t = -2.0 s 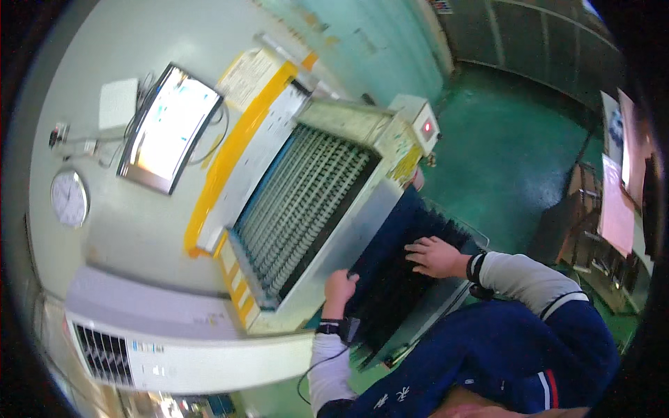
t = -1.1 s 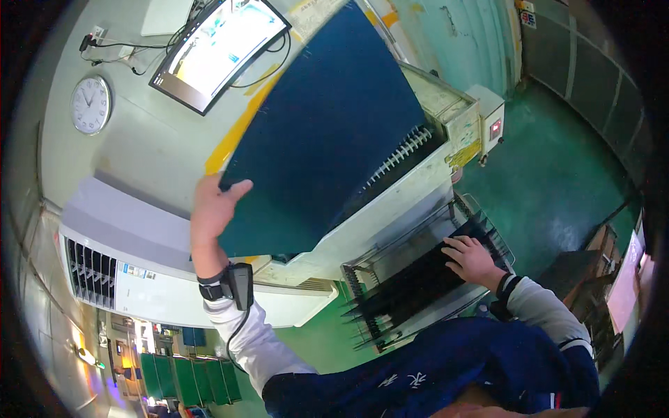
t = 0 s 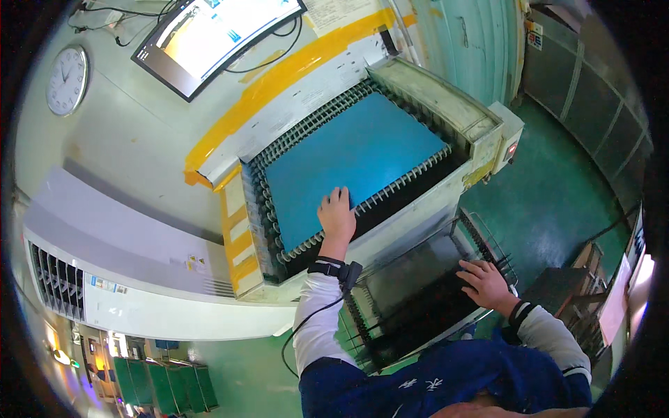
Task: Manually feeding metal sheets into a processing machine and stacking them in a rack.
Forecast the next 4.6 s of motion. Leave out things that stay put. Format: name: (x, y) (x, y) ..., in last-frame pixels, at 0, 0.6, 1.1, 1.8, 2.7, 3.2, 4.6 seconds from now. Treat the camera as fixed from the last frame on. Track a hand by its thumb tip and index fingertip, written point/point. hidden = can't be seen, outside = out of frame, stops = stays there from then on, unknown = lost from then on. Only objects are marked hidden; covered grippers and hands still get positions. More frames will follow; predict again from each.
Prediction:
blue coated metal sheet: (350, 162) (322, 145) (354, 134) (403, 150) stops
left hand: (351, 208)/(343, 188) (353, 183)/(338, 171) (332, 184)/(322, 171) (361, 203)/(356, 190) (401, 280)/(393, 281) (388, 281)/(382, 274) (395, 279)/(389, 273)
right hand: (464, 290)/(460, 274) (466, 292)/(460, 275) (458, 289)/(454, 272) (453, 287)/(450, 270) stops

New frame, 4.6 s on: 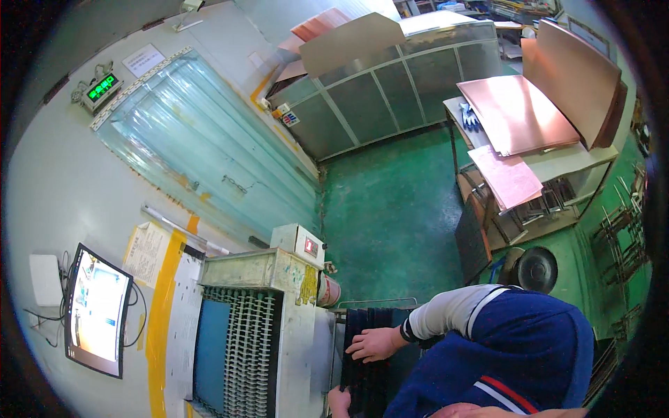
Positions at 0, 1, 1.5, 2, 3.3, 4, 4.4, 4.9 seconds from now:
blue coated metal sheet: hidden hidden hidden hidden (257, 383) (204, 365) (246, 363) (239, 361)
left hand: (349, 387)/(343, 388) (350, 387)/(345, 389) (349, 384)/(344, 384) (350, 386)/(344, 386) outside (211, 399)/(206, 392) (281, 383)/(263, 376) (281, 372)/(260, 369)

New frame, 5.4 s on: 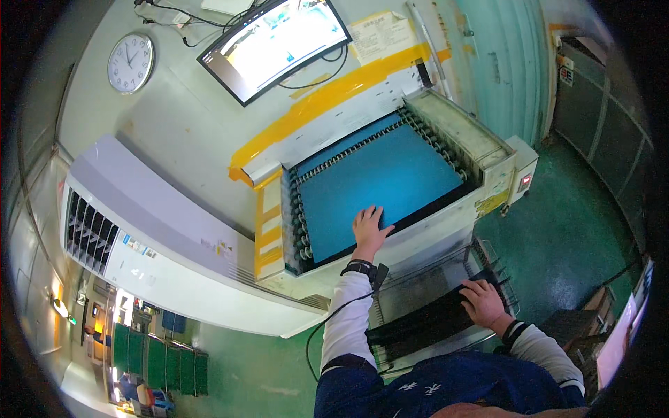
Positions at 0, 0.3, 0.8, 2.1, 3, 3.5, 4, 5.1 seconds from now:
blue coated metal sheet: (373, 185) (374, 184) (376, 183) (377, 165) stops
left hand: (391, 229)/(379, 207) (390, 229)/(379, 207) (393, 230)/(381, 209) (419, 301)/(405, 307) (417, 298)/(401, 305) (407, 299)/(397, 297) (407, 294)/(394, 287) (401, 288)/(386, 283)
right hand: (464, 306)/(462, 293) (464, 306)/(462, 293) (462, 305)/(461, 293) (461, 305)/(461, 292) (456, 306)/(456, 292) (446, 306)/(449, 296) (442, 303)/(443, 287) (442, 301)/(444, 286)

